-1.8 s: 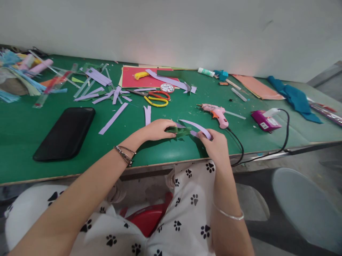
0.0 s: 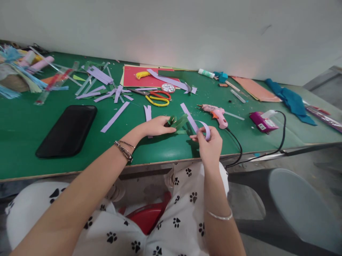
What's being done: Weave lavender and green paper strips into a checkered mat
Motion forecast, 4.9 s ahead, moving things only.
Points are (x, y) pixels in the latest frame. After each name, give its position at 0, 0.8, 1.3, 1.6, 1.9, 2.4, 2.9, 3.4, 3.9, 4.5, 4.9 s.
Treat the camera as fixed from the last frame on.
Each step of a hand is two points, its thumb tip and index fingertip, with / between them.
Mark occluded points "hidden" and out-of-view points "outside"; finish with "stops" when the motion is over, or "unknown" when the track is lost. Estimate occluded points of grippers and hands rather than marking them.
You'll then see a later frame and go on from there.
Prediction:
green paper strips: (180, 124) (180, 125) (180, 124) (170, 130) (169, 129) (171, 129) (173, 131) (178, 130) (176, 129) (167, 131) (164, 132)
folded lavender paper strip: (197, 129) (189, 142) (191, 137) (190, 134) (188, 133) (188, 134) (194, 135) (195, 136) (197, 134) (187, 130) (179, 133)
left hand: (176, 131)/(173, 130) (177, 131)/(174, 132) (178, 128)/(174, 130) (177, 124)/(173, 126) (176, 121)/(172, 121) (174, 119)/(173, 119) (176, 123)/(175, 123) (177, 128)/(180, 114) (168, 135)/(171, 127) (153, 134)/(154, 121) (152, 138)/(153, 123)
right hand: (197, 131)/(200, 131) (191, 130)/(190, 139) (192, 134)/(195, 135) (191, 135)/(192, 134) (191, 137)/(189, 134) (188, 136)/(188, 135) (189, 139)/(192, 139) (188, 141)/(188, 139) (191, 139)/(191, 138) (186, 139)/(181, 129) (184, 137)/(176, 126)

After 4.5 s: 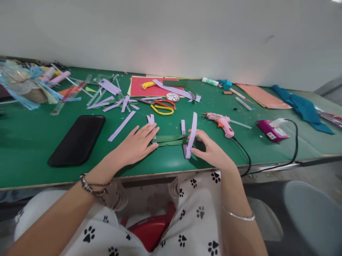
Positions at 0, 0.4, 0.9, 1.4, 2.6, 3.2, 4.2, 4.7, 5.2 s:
folded lavender paper strip: (191, 140) (183, 143) (183, 142) (179, 145) (194, 146) (185, 146) (173, 141) (173, 142) (179, 141)
right hand: (190, 149)/(186, 138) (188, 147)/(181, 135) (185, 142)/(177, 135) (179, 135)/(175, 134) (189, 156)/(188, 155) (190, 155)/(191, 158) (171, 152)/(171, 152) (170, 150)/(170, 153) (171, 150)/(169, 150)

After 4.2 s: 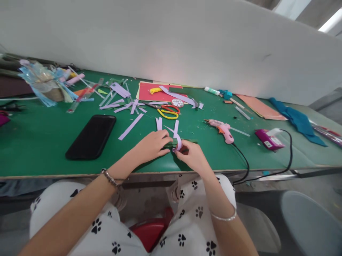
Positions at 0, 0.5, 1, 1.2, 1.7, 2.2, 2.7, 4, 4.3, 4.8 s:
green paper strips: (171, 144) (175, 144) (176, 141) (174, 141) (167, 142) (169, 140) (171, 140) (171, 138) (172, 137) (177, 138)
folded lavender paper strip: (178, 143) (179, 144) (184, 143) (185, 143) (180, 138) (177, 137) (176, 140) (178, 138) (175, 131) (175, 132)
left hand: (167, 150)/(170, 143) (169, 145)/(169, 144) (165, 143)/(165, 144) (162, 143)/(161, 142) (157, 140)/(157, 141) (164, 144)/(166, 142) (167, 144)/(167, 141) (161, 146)/(159, 146) (164, 147)/(164, 144) (168, 145)/(167, 143)
right hand: (176, 153)/(177, 153) (176, 151)/(176, 154) (176, 151)/(175, 151) (176, 151)/(175, 153) (173, 147)/(171, 149) (171, 149)/(171, 152) (172, 150)/(170, 152) (175, 143)/(177, 150) stops

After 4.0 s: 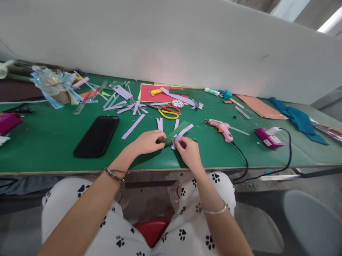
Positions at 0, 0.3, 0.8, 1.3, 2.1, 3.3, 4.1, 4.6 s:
green paper strips: (172, 137) (173, 136) (177, 137) (177, 140) (178, 142) (179, 140) (178, 140) (176, 141)
folded lavender paper strip: (178, 137) (176, 130) (175, 131) (177, 132) (174, 132) (177, 130) stops
left hand: (162, 144)/(160, 144) (165, 145)/(165, 143) (169, 143)/(168, 142) (164, 141)/(171, 142) (169, 140)/(171, 139) (163, 137)/(159, 139) (153, 141)/(153, 147) (160, 140)/(157, 150)
right hand: (175, 142)/(178, 149) (175, 143)/(174, 146) (174, 143)/(173, 147) (177, 143)/(179, 148) (176, 144)/(172, 142) (178, 141)/(176, 147) (180, 142)/(175, 143) (178, 142)/(174, 144)

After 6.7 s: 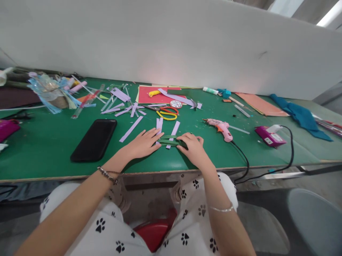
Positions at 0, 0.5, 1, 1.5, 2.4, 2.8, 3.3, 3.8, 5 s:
green paper strips: (170, 141) (166, 143) (163, 142) (169, 144) (170, 144) (170, 145) (158, 144) stops
folded lavender paper strip: (175, 129) (173, 130) (172, 131) (172, 131) (161, 133) (160, 131) stops
folded lavender paper strip: (159, 125) (154, 125) (150, 126) (149, 127) (146, 128) (145, 128) (144, 127) (147, 127) (147, 127)
left hand: (160, 144)/(163, 134) (155, 157)/(157, 140) (154, 169)/(157, 148) (153, 171)/(155, 148) unknown
right hand: (178, 146)/(175, 142) (174, 142)/(171, 142) (170, 143)/(168, 145) (179, 135)/(174, 133) (160, 137)/(160, 134) (162, 129)/(161, 126) (161, 147)/(162, 146) (162, 142)/(167, 148) (158, 150)/(160, 148)

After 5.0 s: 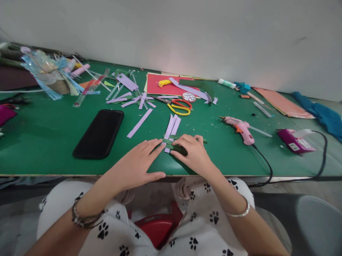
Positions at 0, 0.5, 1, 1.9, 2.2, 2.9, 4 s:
green paper strips: (171, 144) (173, 145) (172, 144) (171, 142) (186, 144) stops
left hand: (166, 174)/(165, 146) (164, 145)/(167, 137) (165, 143)/(166, 137) (165, 143)/(167, 139) (163, 142)/(164, 139) (161, 142)/(170, 134) (171, 145)/(168, 133)
right hand: (170, 150)/(172, 148) (167, 151)/(171, 146) (174, 149)/(171, 145) (175, 145)/(175, 146) (180, 123)/(173, 118) (174, 125)/(173, 115) (178, 123)/(179, 120)

